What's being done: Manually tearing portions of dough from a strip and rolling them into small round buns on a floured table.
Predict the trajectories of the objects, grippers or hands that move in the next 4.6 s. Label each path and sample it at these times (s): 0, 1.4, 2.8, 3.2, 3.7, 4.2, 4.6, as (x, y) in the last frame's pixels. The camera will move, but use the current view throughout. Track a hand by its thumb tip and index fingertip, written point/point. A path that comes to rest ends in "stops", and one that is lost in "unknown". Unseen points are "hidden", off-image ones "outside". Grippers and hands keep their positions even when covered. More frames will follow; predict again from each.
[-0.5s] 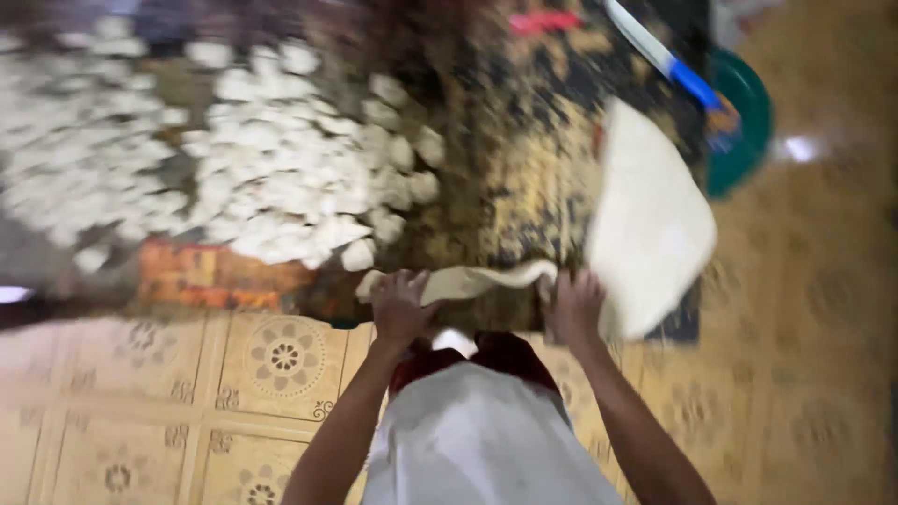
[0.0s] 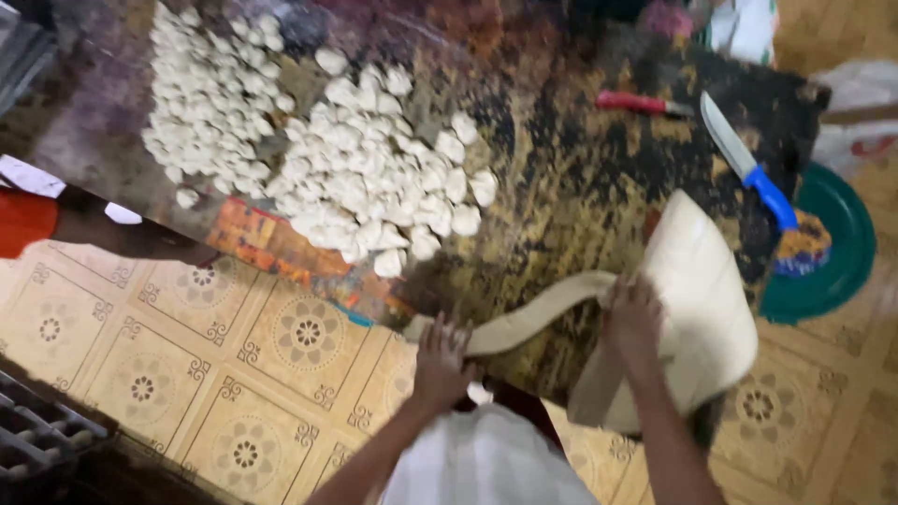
long dough strip: (544, 309) (559, 306) (564, 312) (572, 311) (569, 309) (585, 323) (583, 319)
left hand: (473, 364)/(471, 324) (451, 333)/(447, 334) (454, 306)/(448, 309) (488, 357)/(489, 346) (479, 310)/(474, 318) (490, 352)/(494, 334) (506, 332)/(507, 325)
right hand: (602, 324)/(612, 292) (437, 365)/(443, 343) (456, 377)/(461, 366) (481, 356)/(472, 326) (471, 364)/(481, 356) (505, 356)/(492, 334) (493, 365)/(508, 328)

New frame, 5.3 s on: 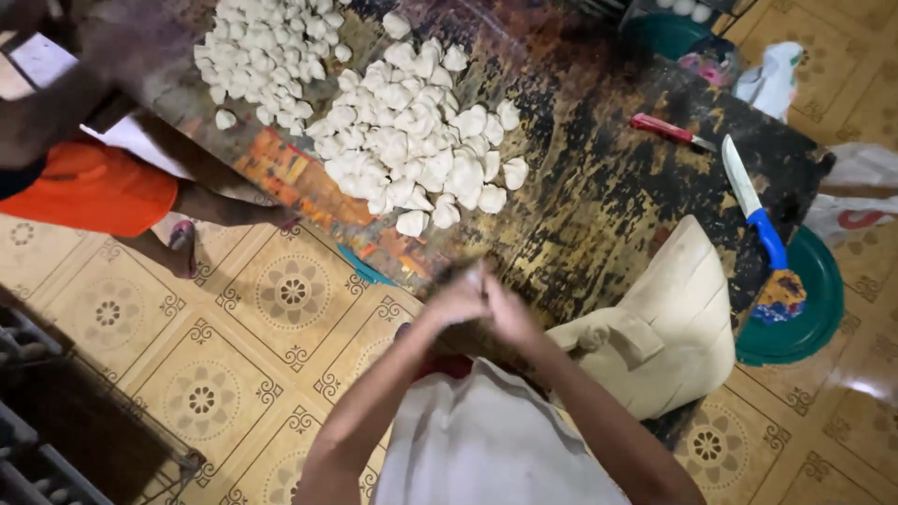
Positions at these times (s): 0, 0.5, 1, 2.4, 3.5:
long dough strip: (579, 330) (590, 322) (560, 344) (569, 343) (538, 307)
left hand: (502, 306)/(502, 278) (508, 304)/(514, 296) (480, 236)/(460, 213) (514, 321)/(512, 311) (511, 256)/(490, 200)
right hand: (483, 305)/(483, 284) (506, 329)/(511, 301) (473, 321)/(469, 299) (515, 341)/(519, 333) (500, 291)/(508, 270)

